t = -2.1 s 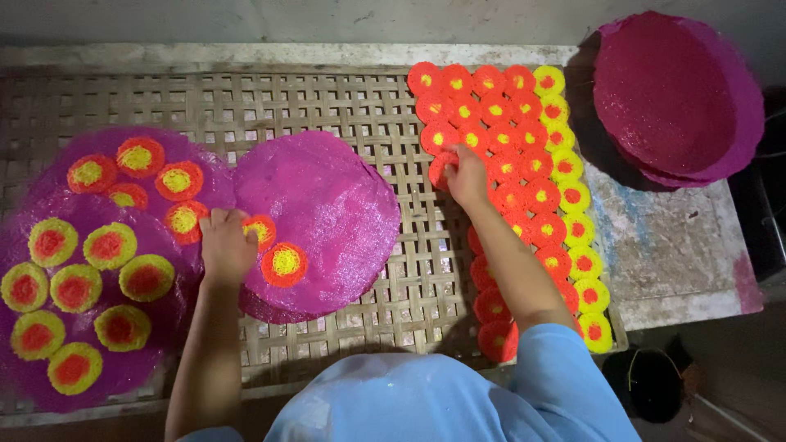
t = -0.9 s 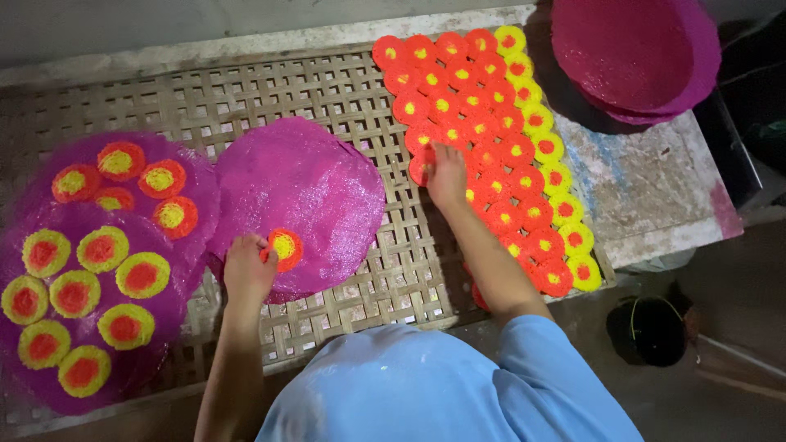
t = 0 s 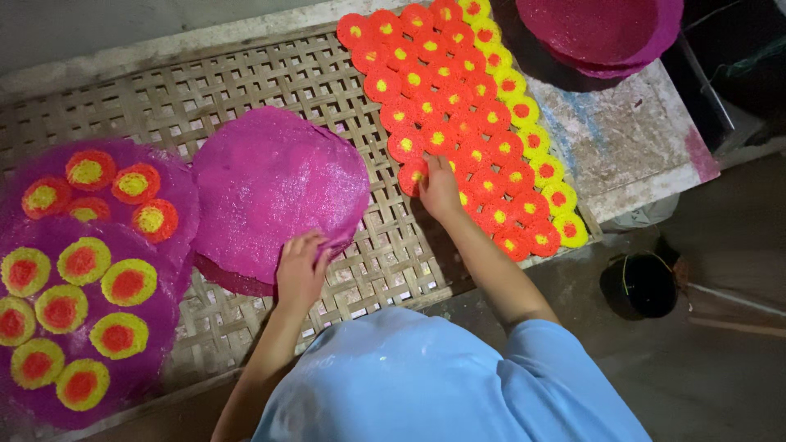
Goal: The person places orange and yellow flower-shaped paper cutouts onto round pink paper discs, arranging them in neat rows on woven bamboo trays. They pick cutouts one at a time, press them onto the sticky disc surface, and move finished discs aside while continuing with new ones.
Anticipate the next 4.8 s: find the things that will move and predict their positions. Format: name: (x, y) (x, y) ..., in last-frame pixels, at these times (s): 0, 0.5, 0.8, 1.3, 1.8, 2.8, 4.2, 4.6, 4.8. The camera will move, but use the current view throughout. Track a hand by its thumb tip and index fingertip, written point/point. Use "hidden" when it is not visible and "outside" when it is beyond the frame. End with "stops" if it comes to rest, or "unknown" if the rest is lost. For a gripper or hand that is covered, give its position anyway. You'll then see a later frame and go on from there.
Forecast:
pink paper disc: (280, 194) (312, 179) outside outside outside stops
yellow cutout with orange center: hidden (246, 150) (246, 150) (246, 150) (249, 143) (427, 208) stops
yellow cutout with orange center: hidden hidden (305, 150) (305, 150) (305, 150) (327, 200) (445, 244) stops
yellow cutout with orange center: hidden hidden (314, 191) (314, 191) (314, 191) (314, 191) (338, 267) (447, 284) (451, 279)
left hand: (327, 251)/(323, 239) (362, 251)/(348, 225) (317, 252)/(289, 236) (315, 212)/(298, 198) (303, 147)/(287, 131) (326, 203)/(317, 191) (338, 278)/(335, 262) (366, 304)/(367, 282) (352, 300)/(356, 280)
right hand: (423, 176)/(425, 154) (368, 125)/(362, 122) outside outside (363, 194)/(358, 176) (432, 209)/(444, 186) (374, 269)/(356, 274) (446, 281)/(453, 266) (454, 279)/(465, 261)

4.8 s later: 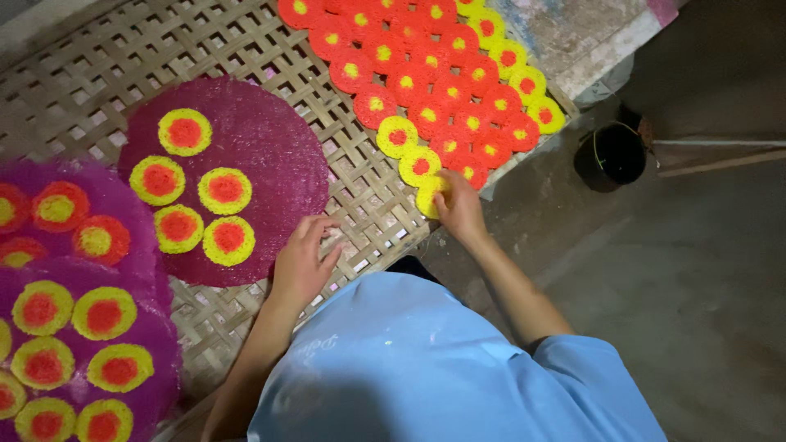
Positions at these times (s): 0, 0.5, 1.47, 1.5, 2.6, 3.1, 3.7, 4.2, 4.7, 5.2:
yellow cutout with orange center: (434, 196) (419, 177) stops
yellow cutout with orange center: (228, 239) (228, 239) (228, 239) (228, 239) (228, 239) (228, 239) (228, 239) (228, 239) (228, 239) (222, 225)
yellow cutout with orange center: (177, 228) (177, 228) (177, 228) (177, 228) (177, 228) (177, 228) (177, 228) (173, 208) (234, 175) (278, 40)
yellow cutout with orange center: (157, 179) (163, 80) outside outside outside stops
yellow cutout with orange center: (184, 131) (184, 131) (151, 168) (152, 168) (208, 7) outside stops
yellow cutout with orange center: (225, 190) (225, 190) (225, 190) (225, 190) (225, 190) (224, 178) (252, 22) outside (239, 1) (239, 1)
left hand: (341, 247)/(338, 225) (167, 131)/(139, 117) (161, 186)/(128, 184) (161, 186)/(130, 184) (225, 160)/(189, 134) (219, 179)/(204, 176) (215, 195)/(177, 172) (176, 211)/(153, 199) (252, 196)/(219, 188) (222, 229)/(194, 222)
right hand: (437, 196)/(443, 174) (317, 182)/(305, 151) outside outside (209, 5)/outside outside (254, 24)/(238, 6) (246, 12)/outside (247, 167)/(233, 166) (282, 38)/(262, 11)

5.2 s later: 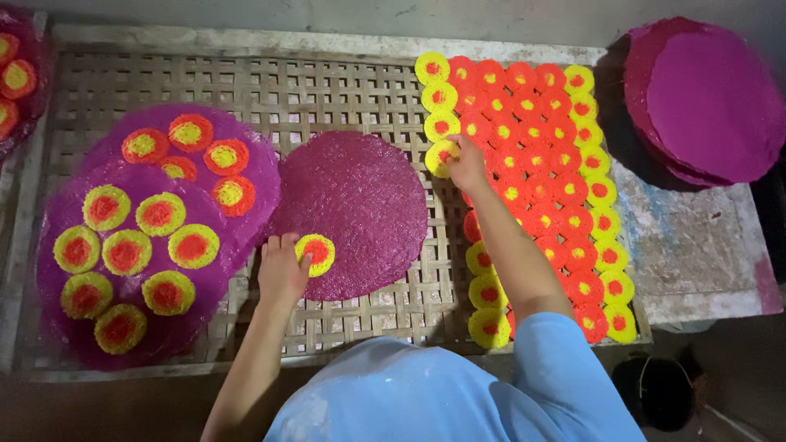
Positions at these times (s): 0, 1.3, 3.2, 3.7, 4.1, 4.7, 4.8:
yellow cutout with orange center: (313, 254) (446, 200) (444, 208) stops
pink paper disc: (131, 264) (131, 264) (130, 246) (250, 250) (263, 257) stops
yellow cutout with orange center: (106, 207) (106, 207) (98, 187) (207, 214) (224, 225) stops
yellow cutout with orange center: (160, 214) (160, 214) (155, 196) (259, 206) (273, 202) (279, 211) (279, 211)
yellow cutout with orange center: (193, 246) (193, 246) (188, 225) (307, 210) (327, 217) (443, 234) (447, 230)
yellow cutout with orange center: (168, 292) (168, 292) (160, 270) (307, 258) (316, 273) stops
yellow cutout with orange center: (120, 328) (120, 328) (114, 309) (273, 302) (290, 321) stops
yellow cutout with orange center: (86, 295) (86, 295) (77, 278) (217, 288) (243, 314) stops
yellow cutout with orange center: (76, 249) (76, 249) (68, 232) (187, 257) (211, 281) stops
yellow cutout with orange center: (126, 252) (126, 252) (120, 232) (246, 241) (257, 250) (269, 260) (269, 260)
left hand: (310, 256)/(296, 239) (371, 278)/(366, 270) (198, 238)/(194, 243) (308, 242)/(307, 216) (324, 217)/(317, 200) (297, 225)/(279, 191) (287, 220)/(274, 188)
right hand: (446, 156)/(445, 133) (450, 194)/(459, 168) (478, 197)/(492, 180) (393, 256)/(396, 241) (366, 251)/(364, 242) (440, 229)/(444, 214) (448, 229)/(454, 212)

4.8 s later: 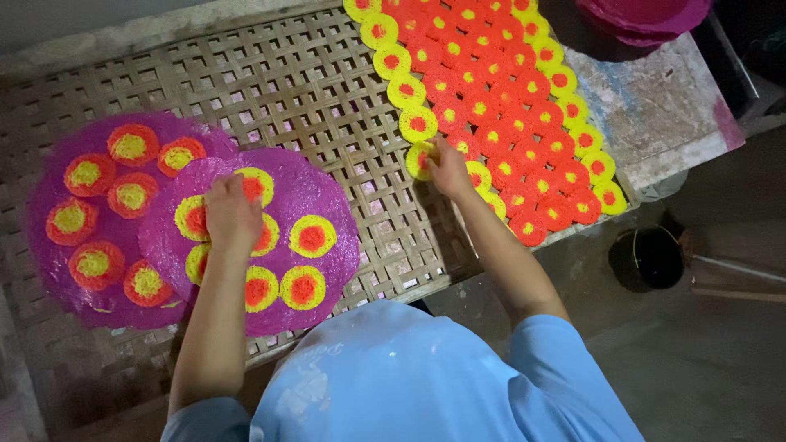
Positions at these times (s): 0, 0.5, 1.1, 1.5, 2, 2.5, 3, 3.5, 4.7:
yellow cutout with orange center: (195, 217) (195, 217) (195, 217) (195, 217) (195, 217) (195, 217) (195, 217) (195, 217) (211, 217)
yellow cutout with orange center: (252, 188) (263, 180) (437, 191) stops
yellow cutout with orange center: (312, 236) (312, 236) (316, 239) (324, 241) (444, 228) (457, 224) stops
yellow cutout with orange center: (302, 287) (302, 287) (302, 287) (302, 287) (309, 295) (321, 300) (464, 259) (471, 254) (471, 254)
yellow cutout with orange center: (263, 233) (263, 233) (263, 233) (263, 233) (263, 233) (263, 233) (265, 242) (267, 242) (325, 8)
left hand: (263, 195)/(237, 166) (281, 189)/(267, 176) (312, 239)/(304, 213) (325, 241)/(320, 232) (309, 295)/(309, 263) (336, 297)/(329, 286) (273, 236)/(260, 206) (263, 241)/(254, 228) (207, 211)/(198, 210)
right hand: (424, 156)/(424, 137) (391, 175)/(392, 158) (438, 190)/(448, 181) (429, 206)/(441, 196) (444, 228)/(449, 214) (410, 260)/(407, 254) (465, 257)/(470, 245) (429, 252)/(436, 236) outside

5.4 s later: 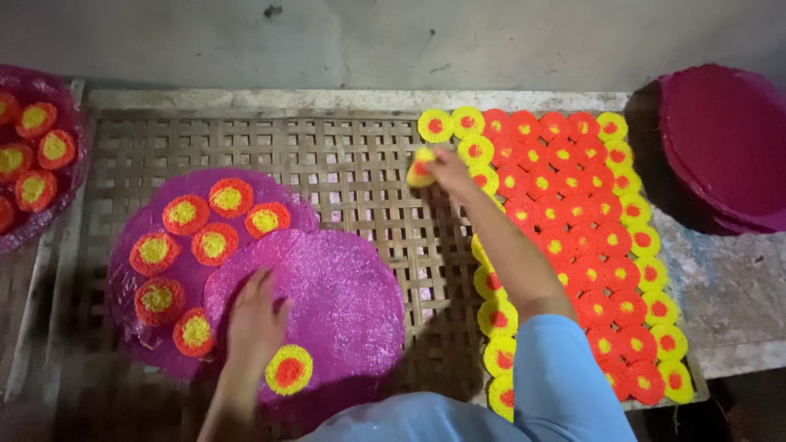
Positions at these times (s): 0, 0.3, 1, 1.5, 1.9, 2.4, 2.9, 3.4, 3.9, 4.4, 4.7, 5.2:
pink paper disc: (305, 322) (305, 322) (305, 322) (305, 322) (305, 322) (305, 322) (305, 322) (305, 322) (346, 300) (577, 227) outside outside
yellow cutout with orange center: (422, 167) (442, 153) (445, 160) stops
yellow cutout with orange center: (289, 370) (289, 370) (292, 366) (295, 363) (309, 363) (440, 245) (457, 215) stops
yellow cutout with orange center: (258, 334) (259, 331) (379, 253) (445, 183) (452, 189) stops
left hand: (291, 296)/(273, 269) (247, 332)/(237, 312) (339, 331)/(326, 302) (288, 365)/(275, 347) (312, 355)/(299, 340) (338, 363)/(332, 333) (335, 370)/(329, 339) (334, 371)/(329, 340) (334, 374)/(328, 344) (361, 355)/(352, 332) (403, 362)/(395, 341) (383, 340)/(367, 317)
right hand: (420, 164)/(421, 154) (440, 148)/(447, 134) (391, 242)/(383, 237) (450, 182)/(456, 163) (408, 239)/(410, 230) (436, 247)/(433, 232) (454, 212)/(465, 194) (459, 211)/(468, 193) (411, 260)/(423, 242) (655, 154)/(644, 147) outside (744, 153)/(733, 142)

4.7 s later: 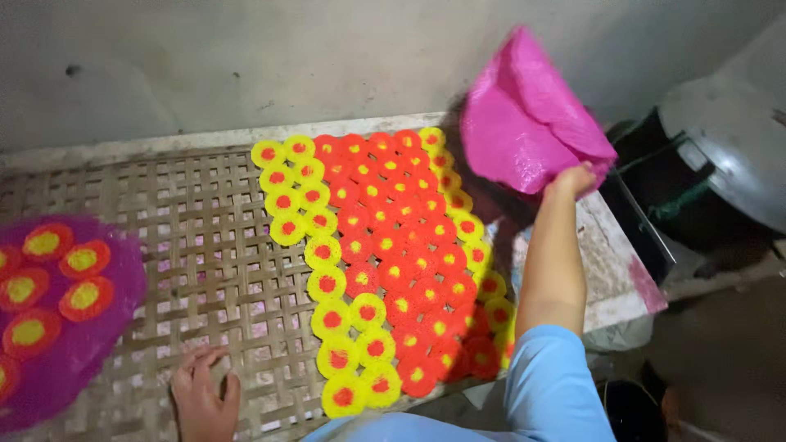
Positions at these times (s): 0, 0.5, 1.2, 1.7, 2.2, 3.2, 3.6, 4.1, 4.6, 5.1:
pink paper disc: (531, 120) (517, 134) (482, 158) (450, 181) (450, 181) (450, 181) (450, 181) (450, 181) (450, 181) hidden
pink paper disc: (43, 319) (43, 319) (22, 292) (101, 311) (122, 347) stops
orange cutout with yellow center: outside outside outside (4, 303) (68, 314) stops
orange cutout with yellow center: (47, 242) (47, 242) (25, 235) (83, 282) (136, 276) (144, 284) (256, 315) (305, 292) stops
orange cutout with yellow center: (85, 259) (85, 259) (69, 250) (127, 278) (194, 295) (301, 260) stops
orange cutout with yellow center: (86, 297) (86, 297) (76, 285) (150, 304) (203, 338) (203, 338) (203, 338) (208, 340) (275, 346) (307, 328)
orange cutout with yellow center: (22, 289) (22, 289) (8, 278) (81, 310) (101, 319) (135, 336) (135, 336) (135, 336) (135, 336) (143, 338)
orange cutout with yellow center: outside outside outside (6, 338) (29, 360) stops
orange cutout with yellow center: outside outside outside (13, 381) (35, 413) stops
orange cutout with yellow center: (4, 377) (4, 377) outside (48, 399) (117, 431) stops
orange cutout with yellow center: (31, 331) (31, 331) (19, 316) (90, 338) (126, 384) stops
left hand: (230, 375)/(218, 353) (206, 354)/(184, 332) (60, 316)/(58, 311) (141, 356)/(154, 342) (178, 292)/(176, 271) (148, 278)/(138, 264) (217, 340)/(215, 314) (199, 345)/(193, 325) (218, 362)/(219, 337) (143, 333)/(137, 311)
right hand: (594, 150)/(591, 150) (525, 143)/(517, 136) (301, 285)/(302, 272) (269, 322)/(271, 307) (247, 337)/(249, 329) (301, 259)/(306, 237) (269, 297)/(266, 291) (314, 289)/(315, 268) (284, 337)/(284, 329) (315, 329)/(321, 303)

